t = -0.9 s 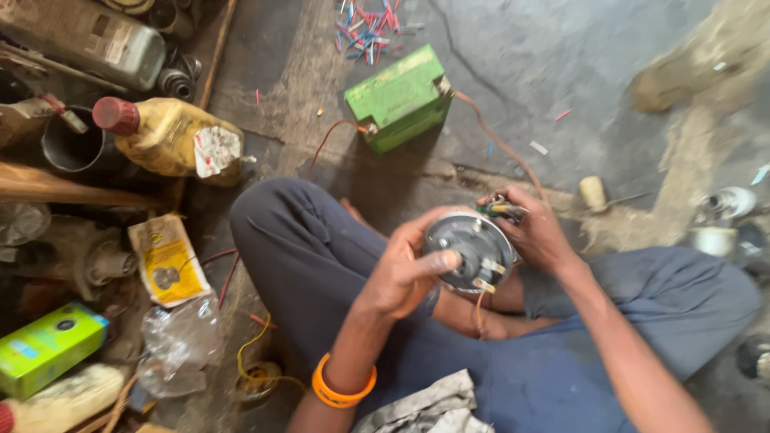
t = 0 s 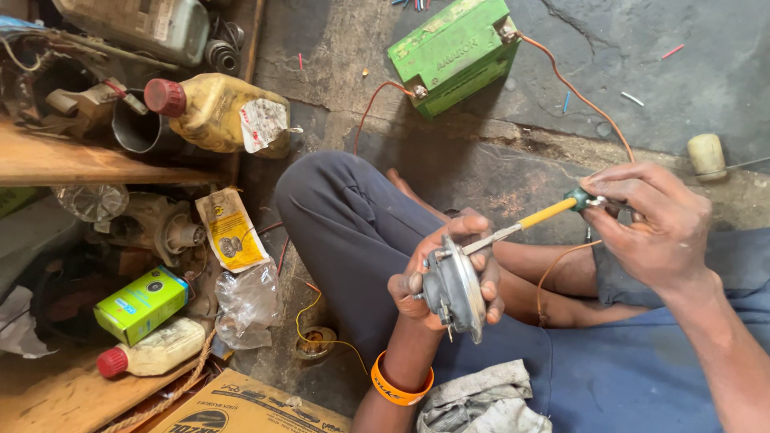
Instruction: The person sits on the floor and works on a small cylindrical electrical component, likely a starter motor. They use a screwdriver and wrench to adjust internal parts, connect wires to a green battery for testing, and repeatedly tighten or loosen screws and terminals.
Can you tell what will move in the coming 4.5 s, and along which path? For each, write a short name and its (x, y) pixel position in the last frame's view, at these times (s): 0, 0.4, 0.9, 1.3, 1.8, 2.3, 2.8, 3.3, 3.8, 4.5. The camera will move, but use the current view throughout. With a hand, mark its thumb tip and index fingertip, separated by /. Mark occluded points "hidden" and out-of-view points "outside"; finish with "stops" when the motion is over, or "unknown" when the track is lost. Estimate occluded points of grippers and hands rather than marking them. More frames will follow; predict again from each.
round black and silver horn: (455, 290) (458, 287) (478, 280) (509, 250) (542, 228) (544, 240) (548, 253) (551, 261) (553, 265) (556, 270)
yellow screwdriver with green handle: (535, 218) (531, 218) (542, 216) (539, 206) hidden hidden hidden (506, 217) stops
small steel wrench: (591, 224) (593, 223) (597, 228) (607, 229) (619, 231) (630, 233) (640, 254) (665, 260) (669, 270) (679, 277)
left hand: (410, 282)/(478, 226) (413, 279)/(478, 231) (438, 279)/(497, 229) (494, 242)/(519, 206) (549, 236)/(560, 197) (561, 248)/(568, 213) (564, 267)/(573, 222) (567, 279)/(577, 237) (563, 286)/(579, 252) (567, 292)/(588, 263)
right hand: (588, 202)/(594, 187) (587, 207)/(584, 184) (587, 210)/(584, 186) (553, 217)/(549, 192) (562, 219)/(551, 191) (631, 208)/(623, 194) (629, 250)/(633, 227) (648, 263)/(641, 239) (646, 271)/(641, 249) (664, 279)/(653, 264)

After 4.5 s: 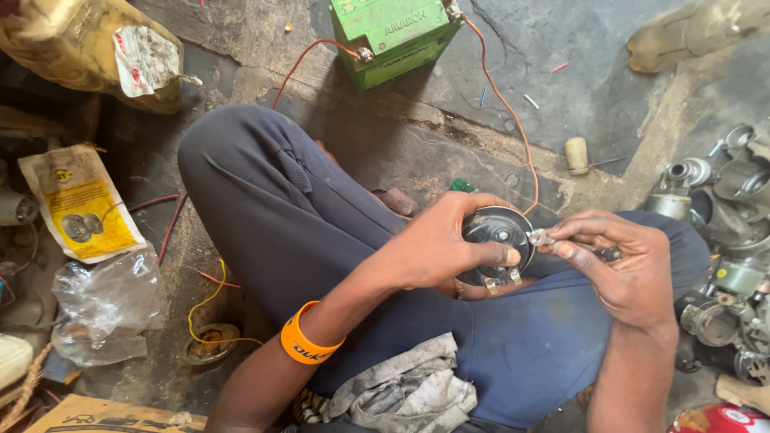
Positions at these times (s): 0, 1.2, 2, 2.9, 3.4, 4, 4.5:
round black and silver horn: (497, 242) (513, 248) (522, 240) (530, 267) (534, 271) stops
small steel wrench: (575, 245) (589, 242) (567, 284) (551, 319) (564, 328) (563, 322) (565, 318)
left hand: (512, 261)/(520, 234) (526, 269)/(533, 241) (538, 258)/(541, 216) (544, 288)/(549, 236) (546, 296)/(552, 239) stops
right hand: (563, 248)/(557, 236) (595, 254)/(568, 238) (577, 276)/(559, 259) (567, 299)/(543, 298) (580, 304)/(556, 301) (577, 302)/(551, 296) (575, 298)/(553, 296)

